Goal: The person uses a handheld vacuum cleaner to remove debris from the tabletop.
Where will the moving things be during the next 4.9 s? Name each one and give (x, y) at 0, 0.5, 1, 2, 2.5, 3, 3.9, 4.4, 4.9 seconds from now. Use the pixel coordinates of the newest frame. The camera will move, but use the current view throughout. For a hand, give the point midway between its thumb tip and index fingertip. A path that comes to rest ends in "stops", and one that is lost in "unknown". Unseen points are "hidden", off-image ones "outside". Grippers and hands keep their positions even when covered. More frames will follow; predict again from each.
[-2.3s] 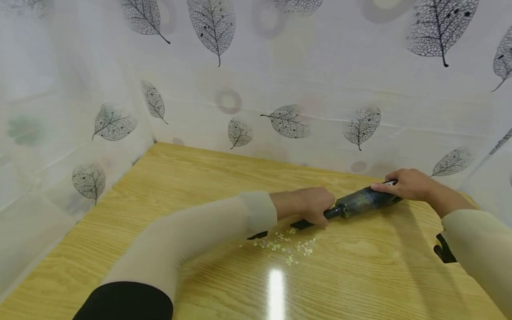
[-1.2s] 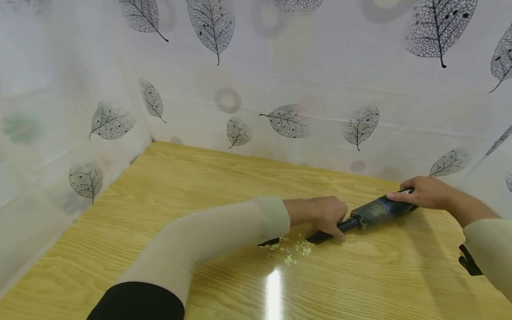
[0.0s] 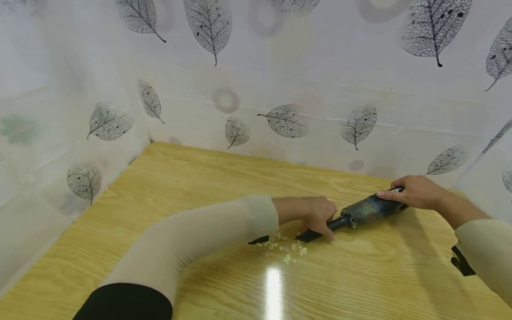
black handheld vacuum cleaner: (364, 212) (372, 207) (366, 207) (354, 206) (346, 206) (341, 205) (338, 199) (335, 200) (330, 201)
left hand: (328, 232) (333, 225) (325, 225) (311, 224) (302, 227) (296, 226) (295, 217) (292, 219) (287, 222)
right hand: (386, 192) (396, 191) (391, 190) (376, 188) (367, 189) (361, 187) (362, 182) (357, 183) (352, 183)

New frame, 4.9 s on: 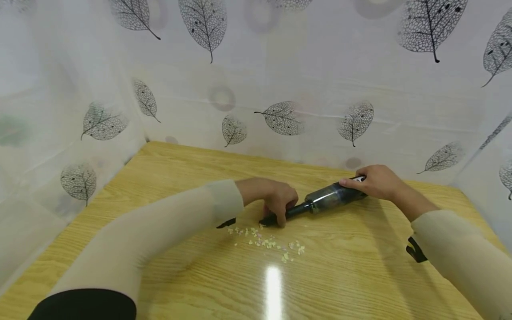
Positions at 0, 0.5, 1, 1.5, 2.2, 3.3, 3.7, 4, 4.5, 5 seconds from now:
black handheld vacuum cleaner: (326, 198) (320, 198) (316, 198) (312, 197) (303, 196) (291, 195) (293, 194) (297, 193) (302, 196) (307, 197)
left hand: (284, 219) (278, 219) (274, 220) (270, 219) (260, 218) (249, 221) (254, 219) (258, 219) (263, 222) (266, 222)
right hand: (349, 180) (343, 181) (338, 180) (333, 178) (325, 176) (312, 175) (314, 175) (318, 174) (323, 178) (328, 180)

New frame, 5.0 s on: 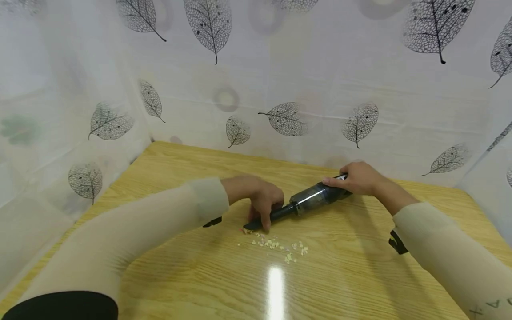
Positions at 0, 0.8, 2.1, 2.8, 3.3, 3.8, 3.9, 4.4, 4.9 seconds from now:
black handheld vacuum cleaner: (310, 198) (320, 199) (333, 201) (335, 202) (340, 202) (354, 204) (357, 204) (364, 207) (369, 209)
left hand: (269, 223) (278, 224) (283, 228) (283, 230) (288, 229) (304, 226) (304, 225) (311, 223) (317, 226)
right hand: (331, 181) (340, 182) (354, 185) (356, 185) (363, 185) (378, 188) (381, 188) (389, 192) (395, 194)

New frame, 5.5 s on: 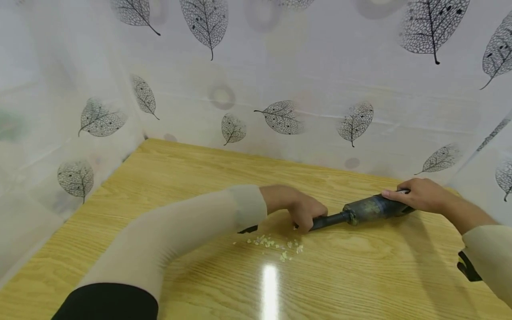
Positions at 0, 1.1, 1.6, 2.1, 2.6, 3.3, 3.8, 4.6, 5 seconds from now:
black handheld vacuum cleaner: (366, 209) (372, 215) (369, 217) (368, 220) (358, 213) (355, 219) (355, 224) (351, 218) (350, 222)
left hand: (311, 227) (320, 232) (319, 236) (316, 238) (306, 229) (303, 239) (304, 246) (300, 236) (297, 243)
right hand: (390, 194) (396, 198) (394, 201) (393, 202) (382, 197) (379, 201) (380, 208) (376, 204) (374, 207)

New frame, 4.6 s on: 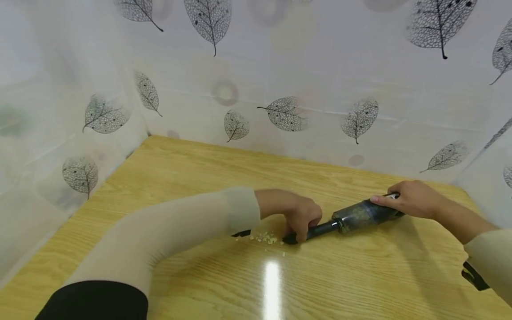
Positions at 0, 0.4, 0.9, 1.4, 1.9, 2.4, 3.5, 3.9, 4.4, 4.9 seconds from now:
black handheld vacuum cleaner: (354, 216) (354, 220) (351, 213) (349, 211) (347, 211) (343, 212) (335, 212) (332, 216) (328, 211) (323, 214)
left hand: (302, 234) (300, 240) (298, 228) (296, 224) (295, 226) (291, 227) (281, 227) (280, 234) (274, 227) (269, 231)
right hand: (381, 202) (378, 206) (378, 199) (375, 195) (372, 197) (369, 196) (360, 196) (358, 199) (354, 194) (352, 187)

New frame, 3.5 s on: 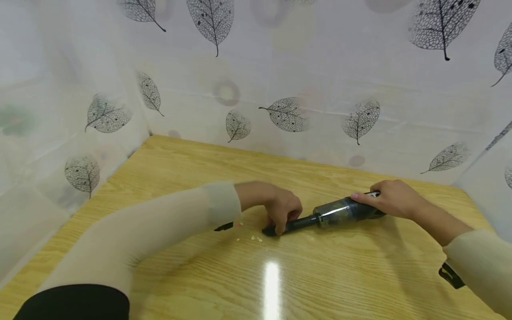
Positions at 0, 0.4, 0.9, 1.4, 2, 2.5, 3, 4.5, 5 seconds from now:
black handheld vacuum cleaner: (336, 212) (334, 216) (329, 212) (324, 215) (320, 207) (316, 206) (313, 211) (355, 198) (367, 187)
left hand: (282, 227) (281, 234) (276, 227) (270, 231) (262, 216) (258, 215) (256, 226) (301, 193) (317, 185)
right hand: (361, 196) (360, 200) (355, 194) (353, 188) (349, 190) (347, 187) (344, 188) (395, 185) (412, 174)

